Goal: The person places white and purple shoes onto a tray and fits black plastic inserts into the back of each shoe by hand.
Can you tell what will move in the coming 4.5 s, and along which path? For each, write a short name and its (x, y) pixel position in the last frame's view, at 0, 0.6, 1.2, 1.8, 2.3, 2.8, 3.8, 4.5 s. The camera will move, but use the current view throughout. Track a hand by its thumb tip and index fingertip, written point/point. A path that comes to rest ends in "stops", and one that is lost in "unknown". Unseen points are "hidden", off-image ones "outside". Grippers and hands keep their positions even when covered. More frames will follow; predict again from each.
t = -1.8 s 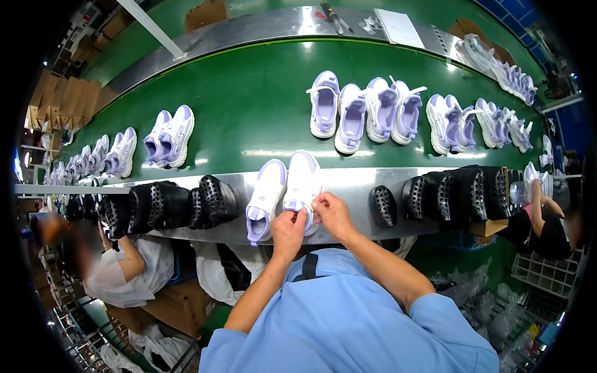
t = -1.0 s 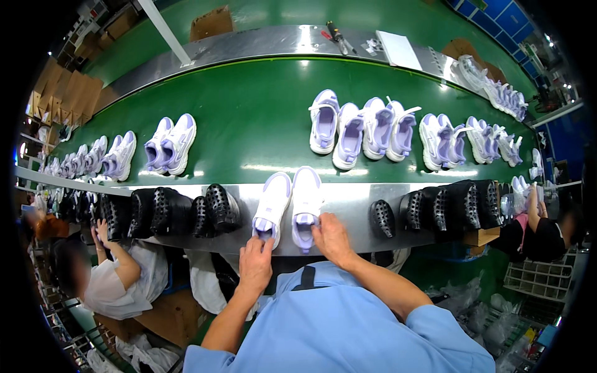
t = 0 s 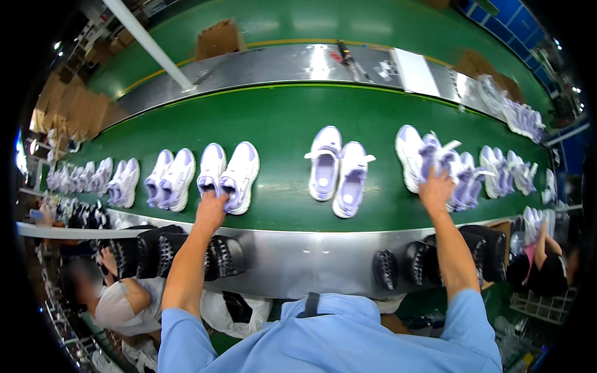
white and purple sneaker: (325, 163) (308, 186) (281, 261) (282, 274) stops
white and purple sneaker: (351, 179) (338, 188) (316, 257) (325, 254) (328, 259) (325, 250) (336, 255) (352, 250)
black perforated plastic insert: hidden hidden hidden (345, 289) (335, 273) (332, 263) hidden hidden
black perforated plastic insert: hidden hidden hidden hidden hidden hidden (172, 259) (286, 304)
left hand: (222, 211)/(223, 200) (316, 218)/(323, 213) (303, 263)/(297, 245) (328, 244)/(317, 244) (334, 274)/(330, 238) (326, 267)/(312, 241) (180, 271)/(161, 268) (287, 286)/(288, 275)
right hand: (420, 184)/(431, 169) (332, 221)/(339, 212) (428, 289)/(451, 285) (354, 301)/(366, 304) (345, 279)/(357, 264) (337, 268)/(346, 261) (328, 284)/(336, 280) (286, 321)/(294, 302)

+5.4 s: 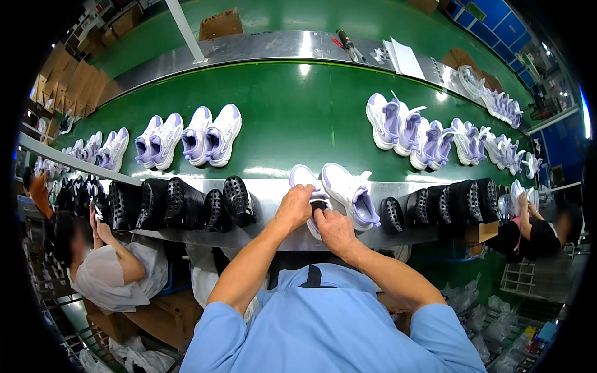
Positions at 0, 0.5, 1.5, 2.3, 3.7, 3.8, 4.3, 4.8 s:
white and purple sneaker: (307, 196) (310, 195) (302, 194) (298, 199) (308, 253) (308, 253) (295, 205) (295, 208)
left hand: (311, 203)/(313, 191) (306, 219)/(296, 199) (299, 220)/(290, 207) (305, 225)/(304, 220) (277, 262)/(270, 234) (277, 261)/(264, 239) (292, 226)/(278, 213) (294, 233)/(287, 222)
right hand: (320, 221)/(318, 214) (321, 201)/(332, 192) (314, 207)/(304, 209) (316, 189)/(317, 196) (297, 249)/(304, 243) (293, 240)/(302, 235) (301, 226)/(306, 219) (349, 222)/(355, 210)

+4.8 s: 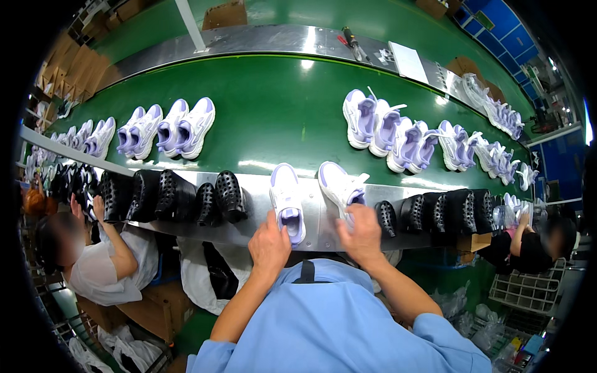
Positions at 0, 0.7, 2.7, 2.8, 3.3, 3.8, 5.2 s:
white and purple sneaker: (287, 202) (285, 201) (285, 201) (285, 201) (285, 201) (287, 199) (235, 123)
white and purple sneaker: (341, 193) (336, 199) (322, 204) (322, 204) (326, 201) (317, 202) (263, 127)
white and purple sneaker: (358, 118) (358, 118) (358, 118) (358, 118) (358, 118) (358, 118) (346, 125)
left hand: (285, 228)/(278, 217) (319, 214)/(318, 209) (322, 222)/(322, 231) (324, 223)/(322, 230) (330, 218)/(330, 213) (312, 245)/(320, 231) (348, 157)/(353, 150)
right hand: (340, 221)/(347, 210) (335, 219)/(330, 207) (334, 212)/(335, 220) (336, 214)/(338, 219) (338, 223)/(340, 218) (332, 222)/(335, 215) (362, 163)/(366, 158)

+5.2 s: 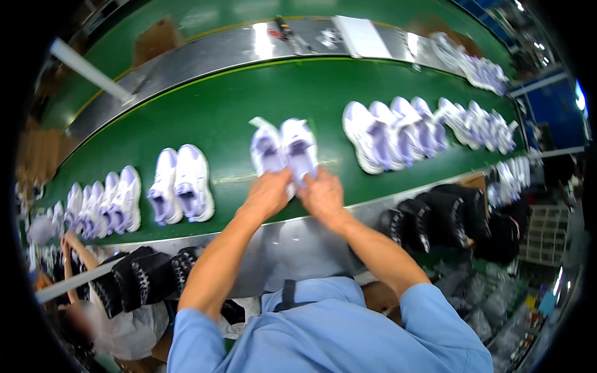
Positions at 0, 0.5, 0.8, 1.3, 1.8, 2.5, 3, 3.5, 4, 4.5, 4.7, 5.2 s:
white and purple sneaker: (269, 154) (240, 256) (243, 258) (243, 258) (243, 258) (256, 260) (229, 299) (229, 299) (264, 244) (266, 249) (270, 250) (271, 245)
white and purple sneaker: (300, 151) (286, 252) (288, 245) (295, 241) (307, 238) (296, 241) (295, 256) (307, 253) stops
black perforated plastic insert: hidden (423, 228) (423, 225) (314, 282) (313, 252) hidden hidden hidden hidden hidden hidden hidden
black perforated plastic insert: hidden hidden hidden hidden hidden (147, 276) (151, 274) (270, 275) (292, 274) (283, 251) (288, 244) (281, 242)
left hand: (282, 191)/(288, 180) (273, 274)/(266, 253) (282, 249)/(272, 240) (291, 237)/(285, 234) (308, 257)/(289, 219) (285, 285)/(272, 266) (157, 295)/(140, 297) (261, 317)/(238, 299) (269, 248)/(256, 236) (274, 242)/(274, 237) (280, 243)/(276, 237) (268, 260)/(261, 242)
right hand: (303, 192)/(308, 183) (354, 267)/(373, 250) (417, 239)/(435, 235) (321, 284)/(337, 280) (319, 258)/(329, 241) (313, 248)/(316, 232) (314, 264)/(318, 252) (261, 299)/(258, 288) (294, 298)/(312, 285) (289, 267)/(290, 258) (289, 260)/(289, 254) (279, 254)/(292, 241)

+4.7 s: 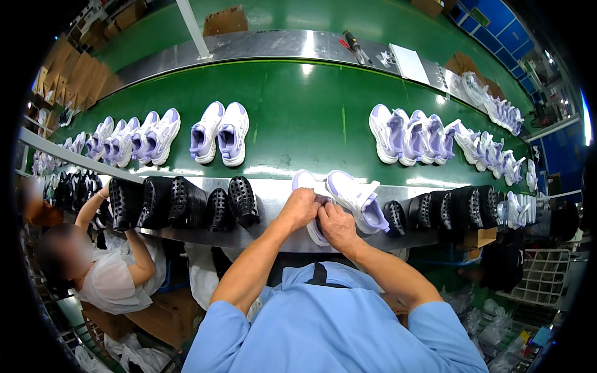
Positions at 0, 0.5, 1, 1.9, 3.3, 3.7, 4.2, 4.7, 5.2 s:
white and purple sneaker: (309, 202) (311, 199) (308, 197) (308, 199) (303, 255) (301, 255) (291, 207) stops
left hand: (316, 203)/(313, 198) (299, 219)/(297, 201) (294, 216)/(289, 202) (305, 231)/(308, 223) (279, 260)/(286, 240) (276, 265)/(273, 249) (286, 237)/(276, 227) (296, 237)/(290, 226) (330, 220)/(327, 213)
right hand: (321, 220)/(323, 213) (311, 215)/(325, 206) (297, 213)/(290, 202) (310, 187)/(306, 192) (302, 255)/(305, 249) (298, 242)/(304, 233) (297, 228)/(300, 220) (366, 219)/(372, 207) (348, 223)/(346, 211)

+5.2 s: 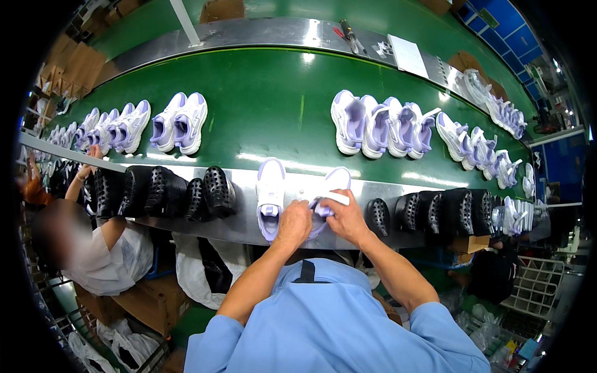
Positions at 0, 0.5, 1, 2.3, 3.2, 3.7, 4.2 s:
white and purple sneaker: (329, 199) (322, 197) (313, 194) (313, 198) (311, 193) (318, 192) (316, 197)
left hand: (311, 212)/(308, 204) (325, 219)/(313, 222) (313, 215)/(303, 221) (306, 212)/(305, 217) (291, 207)/(292, 197) (301, 206)/(299, 199) (312, 217)/(311, 212)
right hand: (329, 217)/(327, 205) (316, 222)/(323, 226) (308, 219)/(313, 225) (318, 209)/(319, 213) (325, 211)/(325, 201) (327, 215)/(333, 205) (327, 215)/(333, 212)

